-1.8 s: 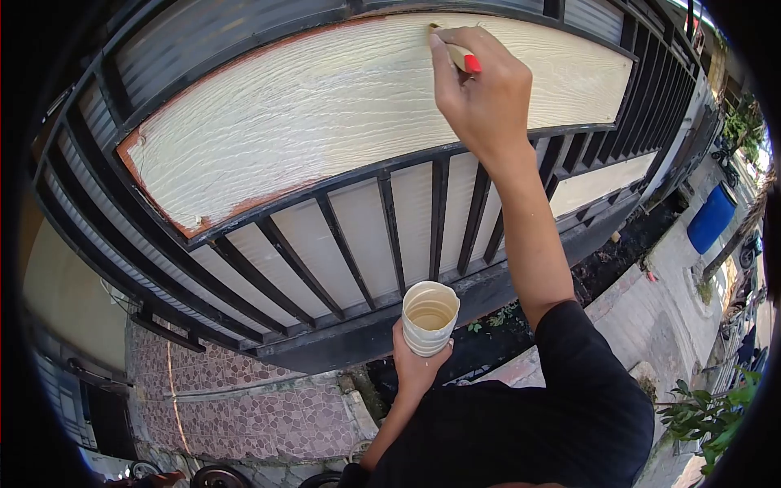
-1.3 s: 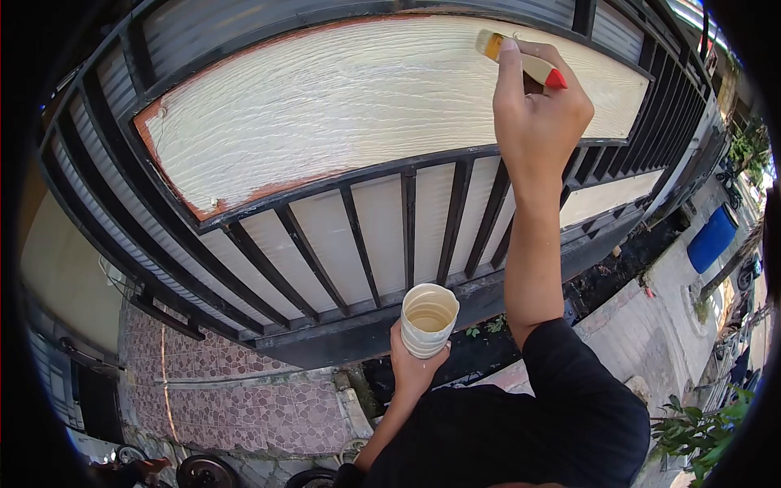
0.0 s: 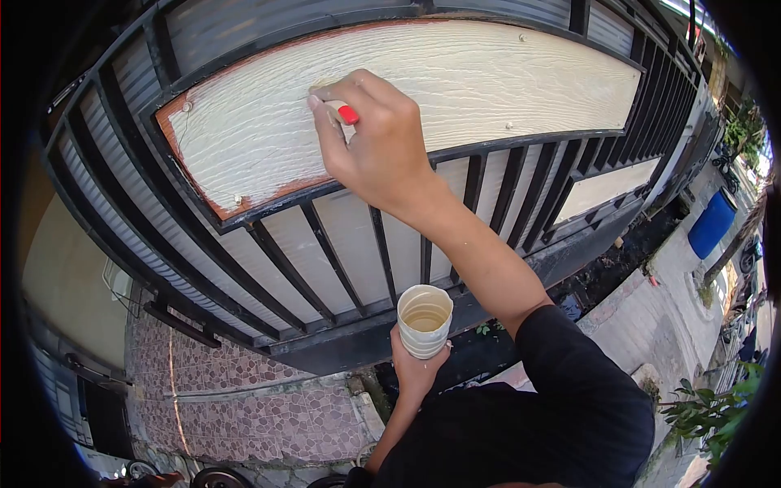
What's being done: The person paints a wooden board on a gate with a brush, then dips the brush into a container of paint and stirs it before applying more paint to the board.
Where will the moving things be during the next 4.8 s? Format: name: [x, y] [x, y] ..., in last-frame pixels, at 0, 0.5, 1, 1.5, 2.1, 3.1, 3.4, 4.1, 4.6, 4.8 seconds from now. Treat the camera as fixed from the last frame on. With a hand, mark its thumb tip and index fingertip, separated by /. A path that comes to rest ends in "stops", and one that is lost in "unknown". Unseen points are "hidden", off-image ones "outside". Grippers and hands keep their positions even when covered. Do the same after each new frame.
wooden paintbrush with red tip: [333, 107] [558, 83] [389, 77] [530, 70] [581, 113] [498, 92] [537, 104] [473, 132] [485, 81] [544, 74]
white plastic paint cup: [423, 321] [419, 322] [427, 309] [439, 303] stops
left hand: [449, 344]/[411, 319] [445, 344]/[405, 320] [458, 326]/[420, 310] [470, 321]/[432, 305] [477, 315]/[443, 297] [470, 321]/[433, 302] [468, 323]/[432, 303] unknown
right hand: [322, 108]/[322, 101] [553, 74]/[552, 74] [371, 73]/[371, 64] [522, 68]/[524, 57] [578, 108]/[579, 106] [487, 88]/[487, 83] [530, 101]/[531, 93] [476, 126]/[479, 118] [477, 75]/[477, 71] [540, 64]/[536, 65]

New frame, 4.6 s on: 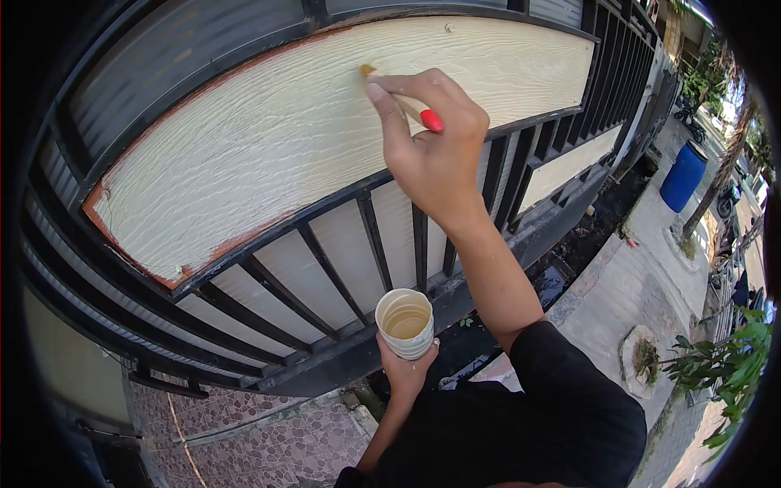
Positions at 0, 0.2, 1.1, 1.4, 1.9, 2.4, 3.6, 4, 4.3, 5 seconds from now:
wooden paintbrush with red tip: [398, 96] [476, 69] [349, 90] [441, 51] [398, 61] [521, 108] [499, 111] [429, 101] [410, 104] [422, 160]
white plastic paint cup: [405, 323] [406, 323] [403, 326] [397, 329] [397, 329] [392, 330] [385, 333] [381, 334] [385, 332] [395, 329]
left hand: [437, 340]/[397, 322] [437, 341]/[397, 322] [435, 343]/[396, 323] [429, 346]/[390, 327] [428, 347]/[388, 329] [424, 347]/[385, 329] [418, 349]/[378, 333] [415, 349]/[374, 331] unknown
right hand: [386, 92]/[387, 86] [469, 58]/[466, 60] [343, 82]/[343, 74] [424, 48]/[422, 42] [379, 57]/[378, 53] [513, 97]/[513, 96] [480, 101]/[478, 98] [424, 93]/[419, 94] [391, 98]/[392, 91] [420, 156]/[419, 147]

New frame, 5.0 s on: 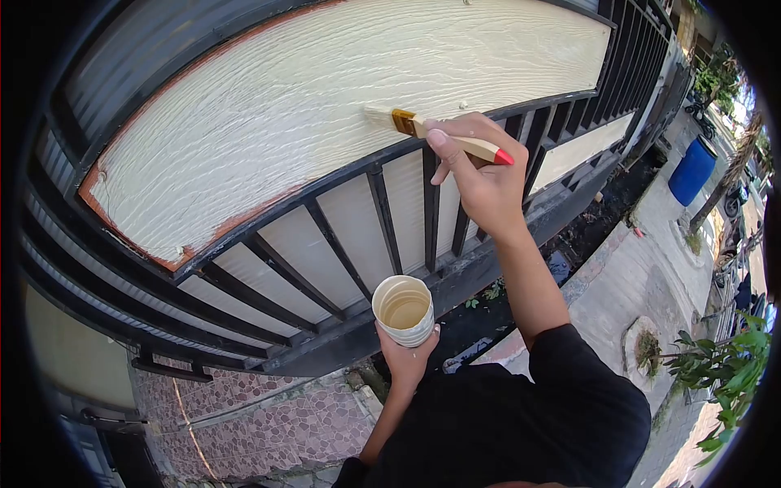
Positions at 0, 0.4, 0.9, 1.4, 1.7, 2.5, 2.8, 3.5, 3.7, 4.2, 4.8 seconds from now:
wooden paintbrush with red tip: [439, 133] [541, 138] [495, 284] [439, 333] [426, 336] [430, 324] [431, 332] [448, 310] [436, 313] [429, 320] [435, 318]
white plastic paint cup: [404, 310] [402, 311] [419, 314] [417, 332] [415, 331] [422, 328] stops
left hand: [436, 327]/[396, 307] [433, 326]/[393, 307] [438, 328]/[391, 303] [432, 327]/[384, 298] [431, 324]/[381, 294] [434, 321]/[386, 291] unknown
right hand: [438, 128]/[437, 119] [555, 133]/[548, 128] [491, 281]/[511, 259] [449, 339]/[443, 321] [444, 341]/[430, 331] [457, 330]/[435, 306] [442, 341]/[435, 325] [437, 322]/[457, 305] [425, 322]/[442, 307] [417, 330]/[435, 318] [425, 315]/[438, 305]

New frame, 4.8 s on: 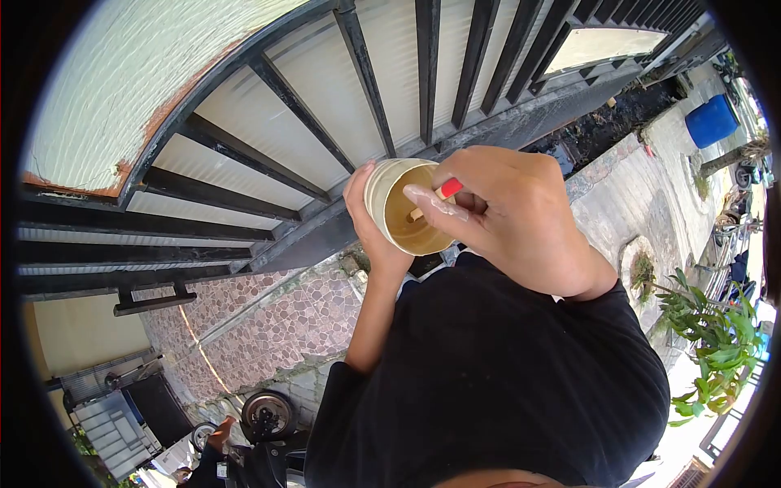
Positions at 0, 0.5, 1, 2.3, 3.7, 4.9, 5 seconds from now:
wooden paintbrush with red tip: [432, 201] [472, 166] [466, 155] [440, 152] hidden hidden hidden
white plastic paint cup: [410, 206] [427, 188] [424, 189] [399, 188] [367, 214] [376, 210] [378, 210]
left hand: [425, 200]/[368, 168] [443, 212]/[386, 175] [435, 215]/[378, 184] [415, 221]/[359, 194] [396, 233]/[338, 218] [405, 231]/[348, 211] [406, 231]/[349, 211]
right hand: [417, 197]/[437, 182] [509, 106]/[498, 131] [481, 142]/[491, 136] [442, 132]/[445, 138] unknown

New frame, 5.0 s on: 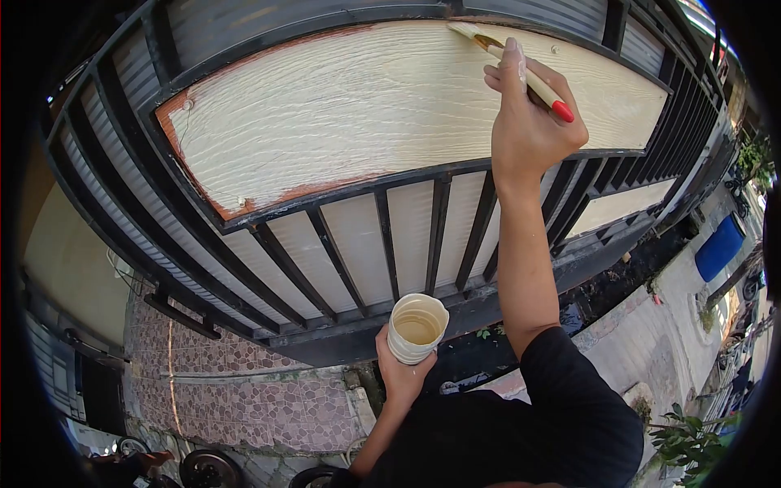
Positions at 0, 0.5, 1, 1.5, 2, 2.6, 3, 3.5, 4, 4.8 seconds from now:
wooden paintbrush with red tip: [512, 63] [500, 64] [454, 86] [407, 63] [345, 82] [444, 77] [209, 144] [574, 87] [210, 149] [244, 155]
white plastic paint cup: [417, 328] [418, 326] [418, 327] [401, 329] [407, 329] [407, 330] [393, 331] [401, 328] [386, 335] [388, 335]
left hand: [434, 349]/[394, 324] [437, 348]/[397, 321] [436, 349]/[397, 321] [421, 349]/[379, 325] [426, 350]/[385, 325] [425, 351]/[385, 325] [415, 351]/[373, 327] [420, 346]/[382, 326] [410, 353]/[369, 330] [413, 352]/[371, 329]
right hand: [507, 48]/[509, 54] [486, 51]/[492, 55] [442, 64]/[458, 63] [390, 50]/[402, 57] [315, 71]/[337, 72] [423, 60]/[440, 55] [207, 152]/[201, 136] [564, 69]/[566, 70] [204, 149]/[195, 142] [239, 154]/[238, 142]

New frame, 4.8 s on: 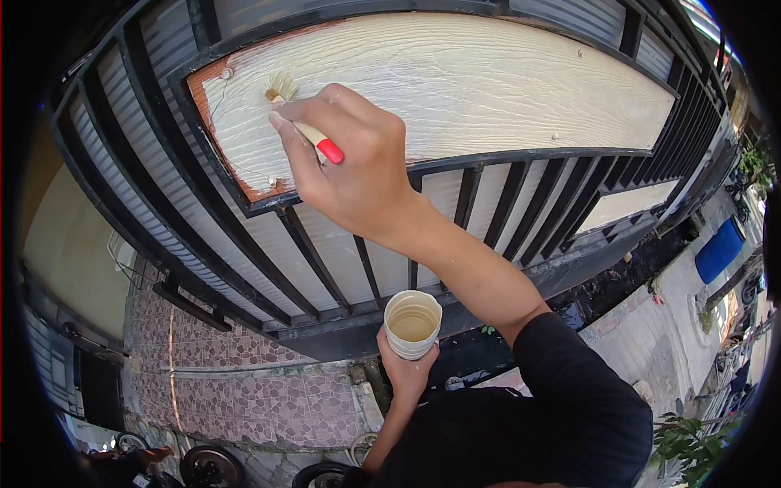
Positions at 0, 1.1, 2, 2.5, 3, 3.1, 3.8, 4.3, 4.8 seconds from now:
wooden paintbrush with red tip: [301, 123] [567, 125] [327, 132] [513, 118] [538, 119] [554, 120] [603, 102] [597, 100] [554, 139]
white plastic paint cup: [411, 325] [417, 323] [409, 329] [397, 340] [410, 341] [417, 341] [428, 340] [438, 336] [457, 332]
left hand: [436, 342]/[394, 319] [445, 339]/[403, 321] [436, 345]/[394, 326] [421, 358]/[381, 336] [439, 356]/[398, 336] [446, 356]/[404, 337] [462, 352]/[420, 341] [471, 348]/[429, 334] [488, 345]/[454, 328]
right hand: [295, 122]/[297, 109] [553, 108]/[552, 106] [310, 130]/[310, 122] [502, 104]/[503, 102] [534, 107]/[530, 107] [547, 106]/[548, 105] [598, 94]/[597, 91] [599, 89]/[589, 87] [547, 132]/[543, 126]

